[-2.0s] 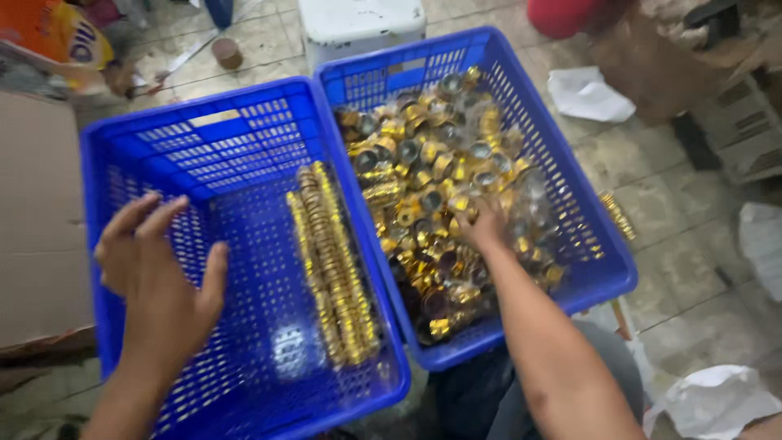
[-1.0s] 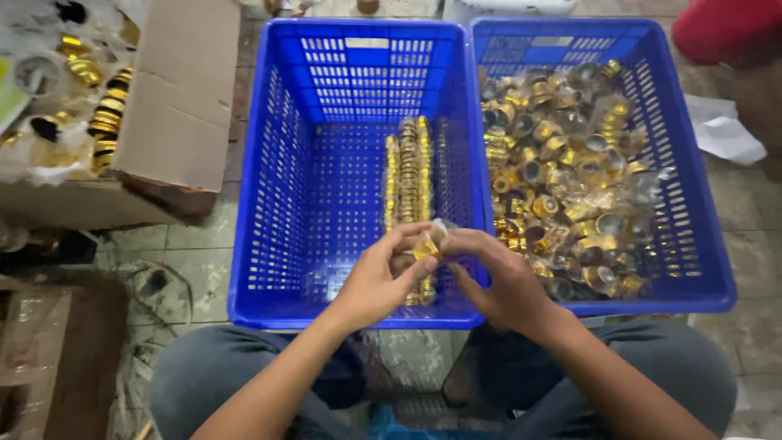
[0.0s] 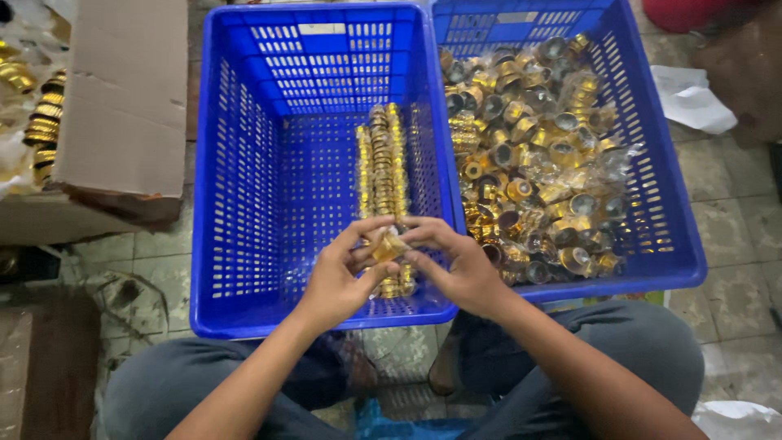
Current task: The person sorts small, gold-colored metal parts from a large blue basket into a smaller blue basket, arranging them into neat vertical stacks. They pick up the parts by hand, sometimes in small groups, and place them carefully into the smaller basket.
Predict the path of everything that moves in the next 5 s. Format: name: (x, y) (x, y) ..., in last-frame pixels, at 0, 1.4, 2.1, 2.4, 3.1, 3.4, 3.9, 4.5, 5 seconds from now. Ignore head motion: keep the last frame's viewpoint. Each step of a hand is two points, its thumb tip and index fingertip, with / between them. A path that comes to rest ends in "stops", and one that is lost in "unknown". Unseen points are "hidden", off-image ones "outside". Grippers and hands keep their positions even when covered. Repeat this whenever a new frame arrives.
gold metal cap in plastic wrap: (387, 246) (348, 113) (360, 121) hidden hidden hidden hidden hidden hidden
gold metal cap in plastic wrap: hidden hidden hidden hidden hidden hidden (557, 198) (382, 256) (403, 240)
left hand: (401, 267)/(391, 215) (353, 118)/(347, 108) (363, 123)/(364, 120) (359, 133)/(360, 118) (334, 175)/(339, 143) (399, 361)/(428, 310) (401, 281)/(407, 245) (372, 231)/(389, 227) (382, 223)/(403, 215)

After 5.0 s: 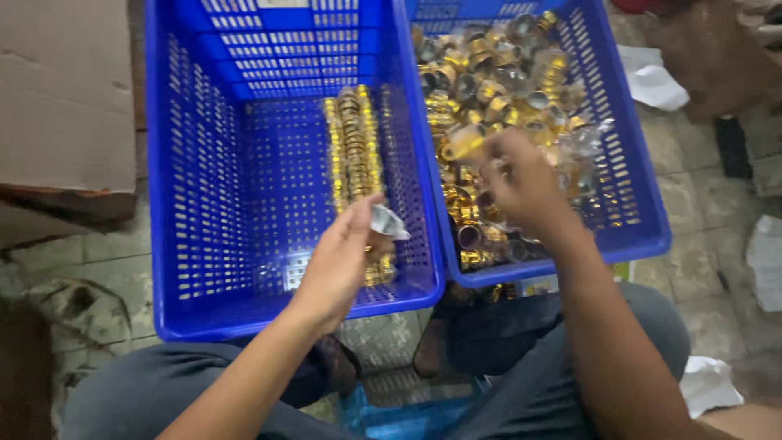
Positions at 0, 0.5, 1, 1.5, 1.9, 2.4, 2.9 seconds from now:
gold metal cap in plastic wrap: (385, 224) (362, 210) (329, 106) hidden hidden hidden hidden
gold metal cap in plastic wrap: (466, 143) (376, 207) (341, 89) (318, 80) (314, 83) (331, 96) hidden
left hand: (363, 206)/(383, 198) (373, 207)/(377, 188) (338, 111)/(327, 100) (340, 123)/(324, 104) (337, 119)/(325, 105) (331, 112)/(315, 100) (341, 117)/(322, 105)
right hand: (485, 164)/(479, 154) (377, 248)/(375, 225) (343, 84)/(356, 88) (317, 90)/(322, 85) (320, 93)/(316, 86) (332, 98)/(334, 97) (328, 102)/(333, 94)

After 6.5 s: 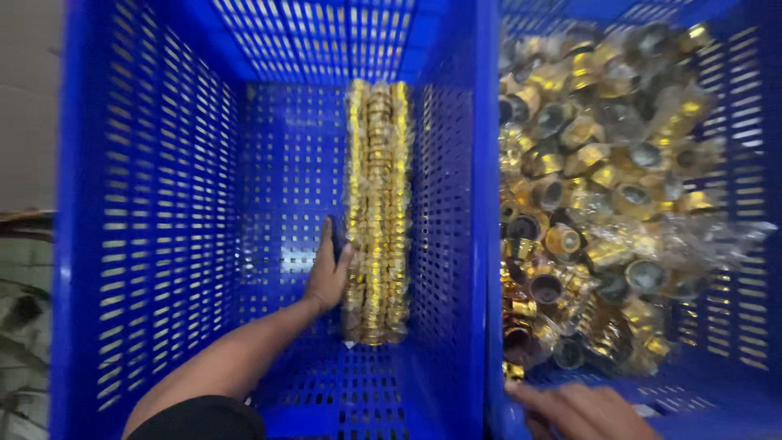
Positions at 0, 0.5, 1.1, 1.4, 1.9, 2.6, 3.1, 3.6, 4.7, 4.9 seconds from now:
left hand: (349, 245)/(328, 219) (282, 393)/(279, 324) outside outside unknown
right hand: (534, 419)/(510, 386) outside/(506, 410) (464, 437)/(452, 372) outside/(469, 409) outside outside outside outside outside (764, 414)/(753, 422)

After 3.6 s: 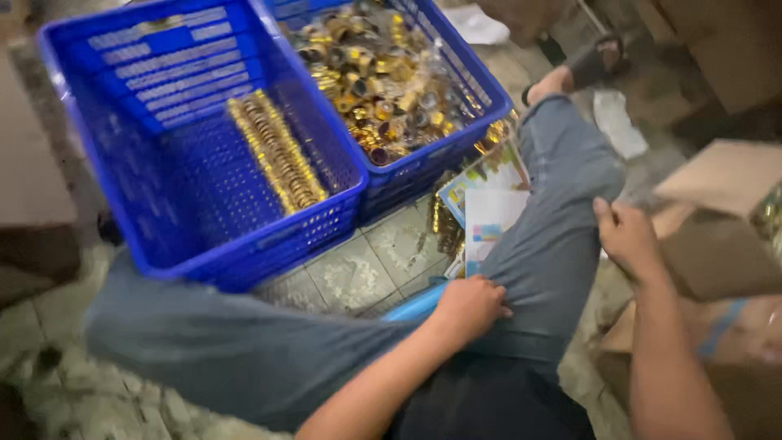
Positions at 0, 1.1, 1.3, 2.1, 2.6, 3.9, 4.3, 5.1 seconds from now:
gold metal cap in plastic wrap: hidden hidden hidden (334, 90) (294, 177) (302, 169) (297, 165) (253, 158)
left hand: (507, 313)/(491, 303) (531, 347)/(518, 346) (493, 309)/(482, 307) (305, 133)/(298, 119) (309, 170)/(310, 180) (293, 176)/(292, 159) (292, 175)/(293, 162) (263, 155)/(244, 159)
right hand: (599, 204)/(616, 232) (578, 95)/(593, 124) (456, 91)/(468, 105) (347, 98)/(342, 94) (400, 99)/(398, 93) (312, 178)/(300, 170) (314, 174)/(296, 170) (327, 176)/(325, 175)

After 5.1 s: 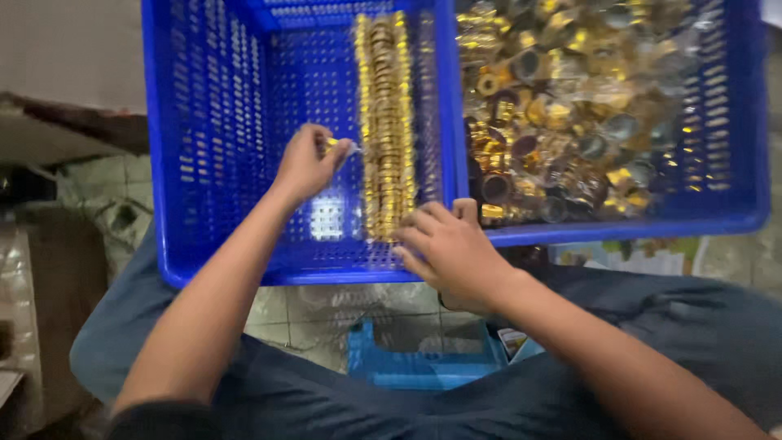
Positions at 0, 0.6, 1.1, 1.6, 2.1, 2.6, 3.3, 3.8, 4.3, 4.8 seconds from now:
gold metal cap in plastic wrap: (337, 147) (345, 233) (345, 238) (345, 242) (345, 247) (351, 244) (356, 250) (356, 250) (347, 247) (352, 227)
left hand: (349, 149)/(328, 143) (360, 234)/(335, 226) (351, 215)/(344, 215) (363, 217)/(363, 216) (354, 225)/(348, 224) (352, 253)/(347, 237) (349, 256)/(357, 242) (352, 249)/(359, 239) (351, 243)/(353, 230) (368, 180)/(374, 165)
right hand: (401, 247)/(401, 238) (399, 247)/(399, 234) (399, 253)/(394, 239) (399, 253)/(394, 241) (400, 249)/(396, 239) (400, 250)/(393, 236) (400, 252)/(394, 238) (402, 252)/(396, 238) (402, 252)/(403, 238) (504, 153)/(494, 145)

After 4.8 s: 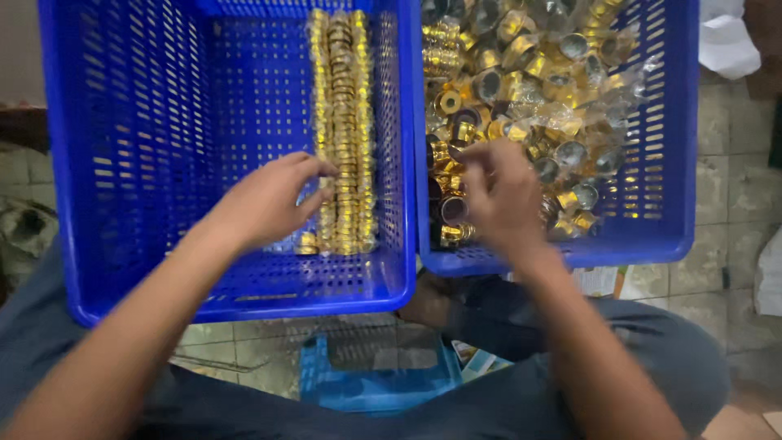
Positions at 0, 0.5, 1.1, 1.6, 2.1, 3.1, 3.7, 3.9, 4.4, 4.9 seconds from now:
gold metal cap in plastic wrap: hidden hidden (510, 121) (396, 100) (353, 106) (337, 96) (341, 96) (348, 98) (296, 159) (306, 220)
gold metal cap in plastic wrap: hidden hidden hidden hidden (483, 79) (357, 79) (351, 85) (352, 93) (302, 159) (305, 211)
left hand: (326, 193)/(333, 176) (376, 137)/(397, 128) (379, 117)/(396, 109) (385, 124)/(374, 53) (378, 108)/(348, 88) (374, 108)/(342, 75) (372, 116)/(348, 58) (344, 98)/(332, 68) (300, 161)/(302, 150) (295, 233)/(305, 210)
right hand: (468, 174)/(458, 166) (526, 171)/(535, 157) (494, 132)/(514, 107) (421, 95)/(393, 72) (478, 72)/(477, 73) (358, 98)/(353, 70) (351, 104)/(346, 59) (356, 105)/(355, 61) (354, 98)/(363, 39) (354, 103)/(353, 44)

